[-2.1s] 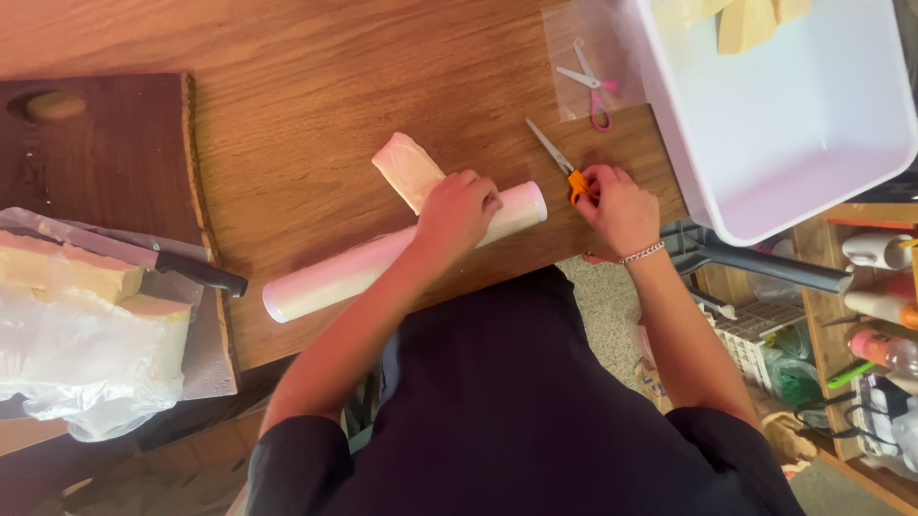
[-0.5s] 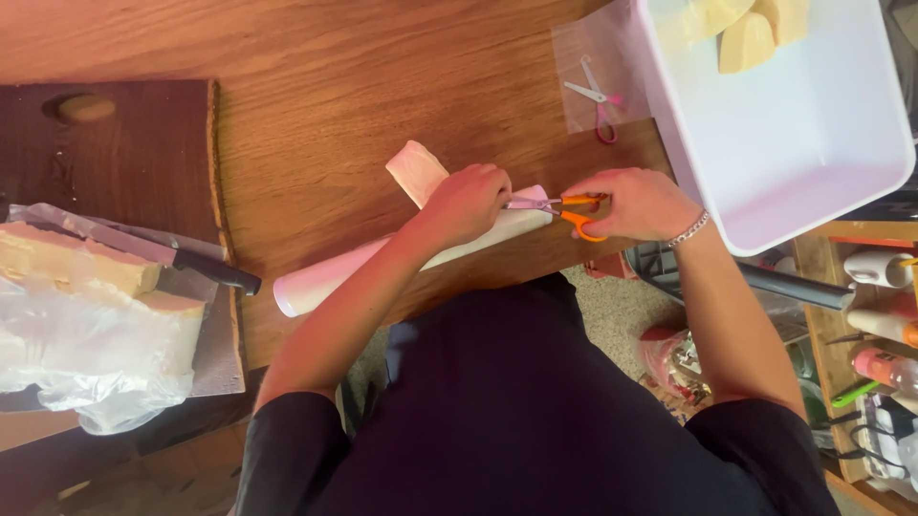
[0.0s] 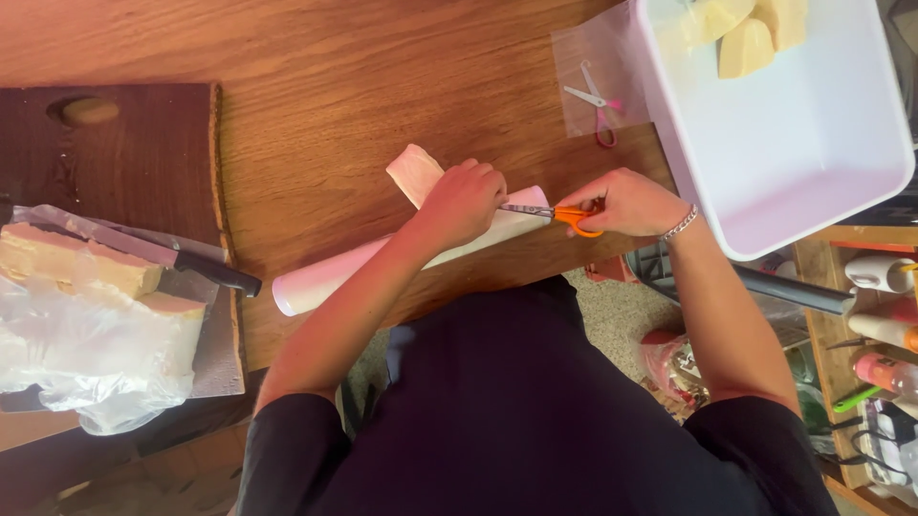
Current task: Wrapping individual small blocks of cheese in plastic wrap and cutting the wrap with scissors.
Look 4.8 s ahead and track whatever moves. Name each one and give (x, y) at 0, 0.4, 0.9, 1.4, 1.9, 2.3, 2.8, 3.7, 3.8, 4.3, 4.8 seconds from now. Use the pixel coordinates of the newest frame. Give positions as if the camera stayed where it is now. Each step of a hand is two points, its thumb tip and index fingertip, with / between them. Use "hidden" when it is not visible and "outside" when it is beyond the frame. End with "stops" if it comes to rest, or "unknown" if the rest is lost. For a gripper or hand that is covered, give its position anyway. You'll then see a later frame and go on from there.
orange-handled scissors: (554, 214) (545, 208) (549, 205) (548, 209) (545, 209) (552, 209) (548, 207) (592, 180) (593, 182) (584, 185) (537, 216)
roll of plastic wrap: (412, 251) (411, 248) (413, 247) (412, 249) (411, 248) (412, 247) (412, 250) (404, 232) (404, 232) (404, 232) (407, 247)
thin scrap of plastic wrap: hidden hidden hidden hidden hidden hidden hidden (523, 208) (558, 369) hidden hidden
left hand: (502, 200)/(488, 205) (498, 198)/(485, 205) (483, 187)/(480, 177) (495, 199)/(491, 202) (501, 194)/(495, 200) (502, 193)/(495, 202) (506, 192)/(496, 199) (527, 212)/(532, 206) (568, 364)/(569, 348) (542, 305)/(522, 330) (489, 236)/(480, 214)
right hand: (576, 235)/(552, 213) (564, 235)/(548, 205) (571, 225)/(551, 204) (571, 229)/(549, 205) (558, 245)/(548, 199) (572, 244)/(564, 198) (563, 246)/(555, 198) (605, 211)/(605, 180) (603, 214)/(604, 185) (591, 216)/(593, 190) (504, 229)/(525, 206)

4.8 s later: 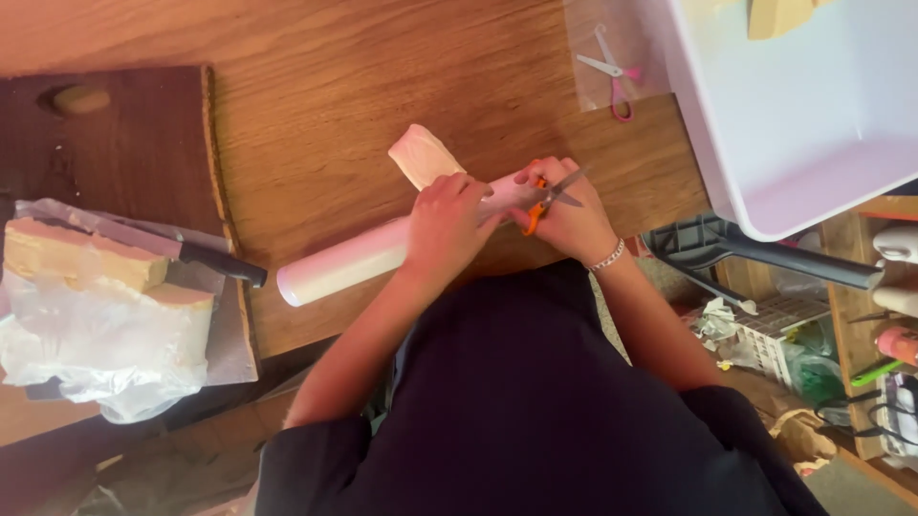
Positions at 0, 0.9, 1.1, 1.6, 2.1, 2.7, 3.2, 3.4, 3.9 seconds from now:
orange-handled scissors: (546, 198) (541, 167) (535, 162) (557, 171) (542, 180) (545, 177) (520, 170) (577, 125) (565, 147)
small piece of plastic wrap: hidden hidden hidden hidden hidden (459, 180) (357, 131) (324, 128) (366, 149)
left hand: (496, 220)/(486, 197) (480, 191)/(481, 188) (476, 185)/(478, 181) (479, 185)/(478, 183) (481, 185)/(479, 184) (461, 174)/(465, 170) (336, 105)/(348, 111) (302, 123)/(307, 118) (349, 141)/(353, 137)
right hand: (512, 212)/(534, 188) (516, 184)/(529, 172) (529, 192)/(536, 164) (578, 214)/(567, 158) (556, 218)/(548, 174) (561, 218)/(556, 172) (537, 201)/(528, 160) (593, 161)/(588, 126) (585, 191)/(579, 115)

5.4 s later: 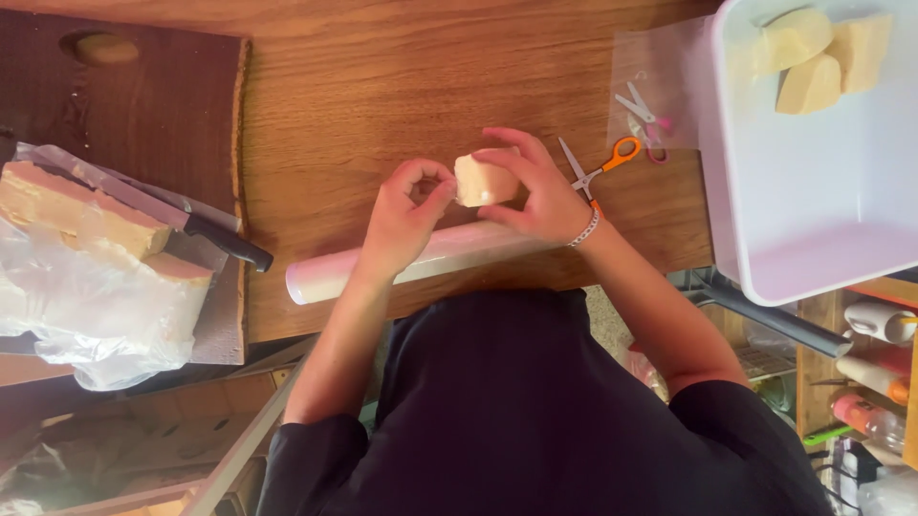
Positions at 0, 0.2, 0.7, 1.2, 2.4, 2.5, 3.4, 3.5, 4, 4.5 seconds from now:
small cheese block: (486, 178) (515, 188) (515, 182) (515, 182) (515, 182) (515, 182) (515, 182) (515, 182) (530, 180) (523, 195)
small piece of plastic wrap: (453, 186) (467, 197) (507, 199) (515, 190) (516, 189) (515, 191) (519, 191) (520, 189) (568, 185) (569, 182)
left hand: (451, 183)/(454, 180) (461, 189)/(464, 188) (505, 195)/(511, 185) (506, 199)/(500, 181) (501, 202)/(488, 196) (501, 201)/(487, 193) (511, 204)/(499, 195) (513, 201)/(499, 195) (534, 214)/(525, 153) (512, 229)/(523, 162)
right hand: (475, 216)/(473, 157) (495, 161)/(491, 131) (510, 194)/(508, 175) (536, 172)/(535, 152) (528, 190)/(543, 140) (526, 198)/(535, 145) (525, 181)/(531, 154) (528, 179)/(535, 161) (567, 166)/(571, 152) (575, 174)/(578, 158)

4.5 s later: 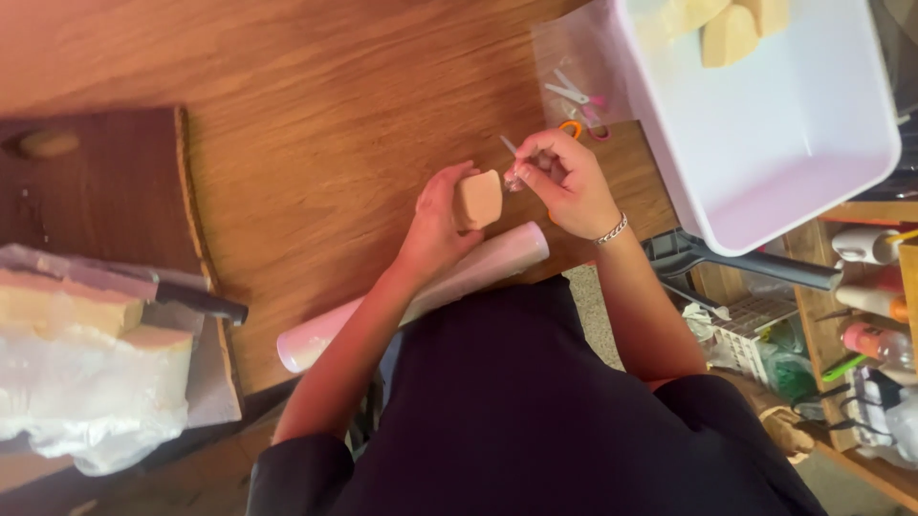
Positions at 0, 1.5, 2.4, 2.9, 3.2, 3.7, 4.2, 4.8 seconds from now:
small cheese block: (478, 199) (464, 205) (462, 204) stops
small piece of plastic wrap: (514, 179) (475, 199) (467, 198) hidden hidden hidden hidden hidden
left hand: (474, 234)/(470, 168) (480, 222)/(462, 177) (477, 224)/(468, 216) (472, 234)/(467, 213) (470, 209)/(469, 194) (487, 242)/(446, 167) (476, 224)/(445, 169) (487, 233)/(428, 161)
right hand: (518, 170)/(517, 155) (470, 195)/(469, 190) (470, 189)/(468, 190) (468, 177)/(462, 169) (473, 171)/(461, 169) (472, 173)/(466, 169) (474, 168)/(462, 160) (467, 203)/(464, 165)

